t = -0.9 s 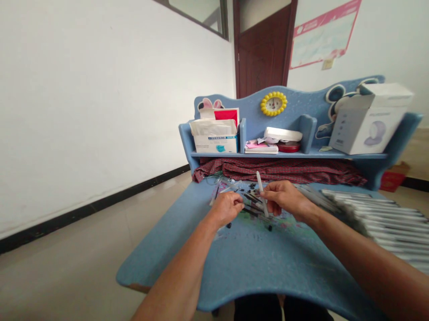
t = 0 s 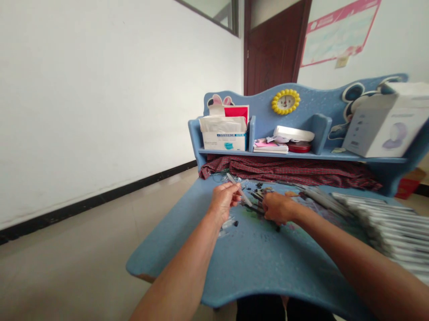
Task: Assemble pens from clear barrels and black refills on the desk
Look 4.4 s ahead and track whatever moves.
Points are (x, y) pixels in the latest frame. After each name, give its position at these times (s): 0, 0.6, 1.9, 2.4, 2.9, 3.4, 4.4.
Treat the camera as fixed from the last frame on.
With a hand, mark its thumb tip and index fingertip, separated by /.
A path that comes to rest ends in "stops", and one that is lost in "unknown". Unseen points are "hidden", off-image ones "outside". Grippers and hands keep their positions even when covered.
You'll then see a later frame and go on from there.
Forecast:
clear pen barrel: (240, 191) (232, 188) (232, 189) (232, 189) (233, 189) (227, 182) (235, 184)
black pen refill: (258, 209) (257, 204) (253, 199) (252, 201) (252, 201) (259, 207) (249, 194)
left hand: (242, 185)/(241, 188) (234, 182)/(232, 187) (232, 181)/(230, 186) (231, 182)/(230, 186) (233, 184)/(232, 186) (224, 180)/(223, 180) (239, 183)/(238, 185)
right hand: (271, 217)/(271, 222) (275, 213)/(275, 219) (276, 210)/(275, 215) (275, 212)/(273, 218) (272, 207)/(272, 214) (273, 217)/(274, 217) (254, 197)/(256, 194)

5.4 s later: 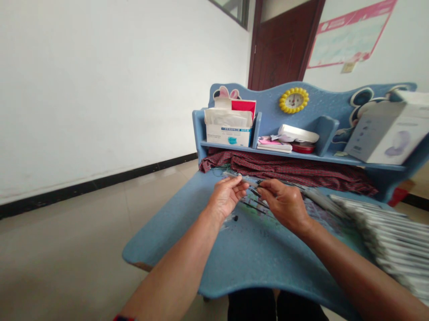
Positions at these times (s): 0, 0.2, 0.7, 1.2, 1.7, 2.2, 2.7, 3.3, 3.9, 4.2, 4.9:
clear pen barrel: (239, 180) (240, 180) (241, 180) (239, 179) (233, 177) (229, 176) (230, 176) (231, 176) (232, 176) (235, 176) (246, 182)
small black pen end plug: (235, 218) (235, 218) (235, 218) (235, 218) (235, 218) (235, 218) (236, 220) (239, 213) (240, 207) (261, 194) (265, 192)
left hand: (242, 177)/(240, 179) (242, 178)/(241, 179) (244, 179)/(243, 179) (241, 177)/(239, 178) (234, 175)/(232, 177) (232, 174)/(230, 176) (233, 174)/(231, 177) (234, 174)/(231, 177) (235, 174)/(232, 177) (238, 175)/(237, 177) (246, 180)/(247, 181)
right hand: (260, 191)/(258, 191) (261, 190)/(260, 192) (260, 185)/(261, 199) (255, 194)/(259, 199) (269, 219)/(271, 220) (241, 220)/(246, 220) (239, 220)/(242, 220) (237, 216)/(240, 216) (241, 211)/(241, 215) (262, 196)/(262, 198) (267, 194)/(267, 194)

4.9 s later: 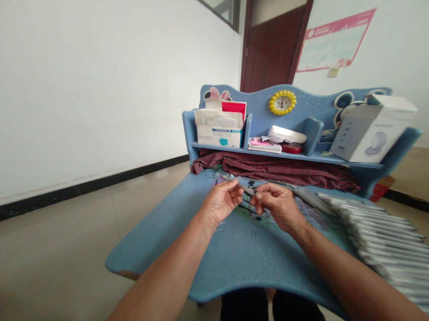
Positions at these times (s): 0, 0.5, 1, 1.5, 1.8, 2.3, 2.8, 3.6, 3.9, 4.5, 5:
right hand: (256, 196)/(257, 195) (259, 198)/(261, 194) (260, 196)/(260, 194) (258, 199)/(260, 193) (257, 200)/(259, 194) (255, 198)/(258, 193) (254, 198)/(254, 200) (252, 200)/(255, 204) (254, 197)/(256, 207) (254, 198)/(256, 209) (254, 196)/(258, 206)

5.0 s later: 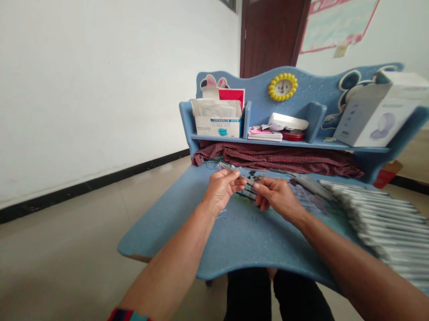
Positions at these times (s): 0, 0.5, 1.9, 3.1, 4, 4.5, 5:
clear pen barrel: (238, 174) (238, 172) (231, 189) (238, 180) (250, 175) (324, 198) (392, 230)
left hand: (240, 173)/(240, 174) (243, 174)/(240, 172) (211, 190)/(208, 186) (229, 169)/(223, 169) (250, 168)/(245, 170) (260, 168)/(256, 172) (252, 173)/(249, 177)
right hand: (252, 183)/(257, 193) (254, 184)/(256, 194) (249, 201)/(252, 204) (250, 190)/(250, 197) (254, 180)/(250, 179) (344, 200)/(336, 204) (401, 222)/(398, 234)

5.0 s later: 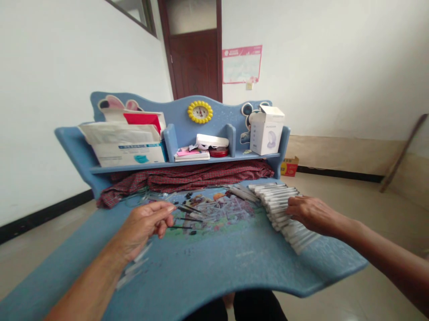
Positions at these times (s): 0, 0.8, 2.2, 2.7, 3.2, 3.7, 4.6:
clear pen barrel: hidden hidden hidden (225, 222) (225, 225) (199, 224) (179, 223)
bunch of clear pen barrels: (241, 193) (231, 195) (223, 214) stops
left hand: (176, 209)/(175, 215) (169, 212)/(168, 219) (169, 213)/(168, 222) (171, 215)/(171, 220) (174, 218)/(175, 221) (183, 223)/(185, 227) (174, 214)/(171, 223)
right hand: (294, 212)/(295, 221) (226, 194)/(230, 188) (223, 214)/(223, 205) (235, 223)/(239, 225) (239, 226)/(243, 226) (218, 225)/(219, 231) (239, 244)/(241, 250)

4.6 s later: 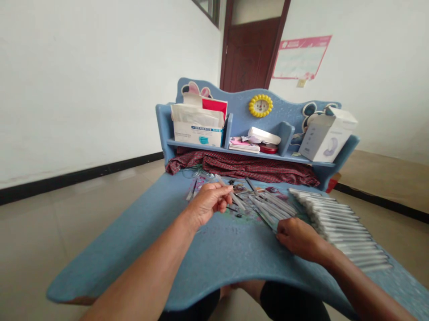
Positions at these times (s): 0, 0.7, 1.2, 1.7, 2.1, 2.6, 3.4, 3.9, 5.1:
small black pen end plug: (239, 216) (239, 216) (239, 216) (239, 216) (239, 216) (240, 218) (242, 204) (243, 206) (241, 203)
clear pen barrel: (235, 198) (229, 196) (228, 194) (228, 194) (226, 188) (214, 183) (227, 190) stops
black pen refill: (267, 224) (257, 227) (252, 218) (243, 209) (232, 191) hidden hidden hidden hidden
left hand: (234, 189)/(230, 196) (228, 184)/(225, 192) (226, 184)/(223, 192) (227, 186)/(225, 192) (224, 181)/(224, 188) (217, 177)/(217, 184) (225, 182)/(224, 190) stops
right hand: (282, 235)/(281, 241) (276, 247)/(282, 257) (272, 235)/(277, 245) (257, 219)/(260, 229) (236, 190)/(240, 198) (243, 221)/(242, 223) (242, 205)/(241, 207) (242, 207)/(240, 210) (240, 202)/(238, 211)

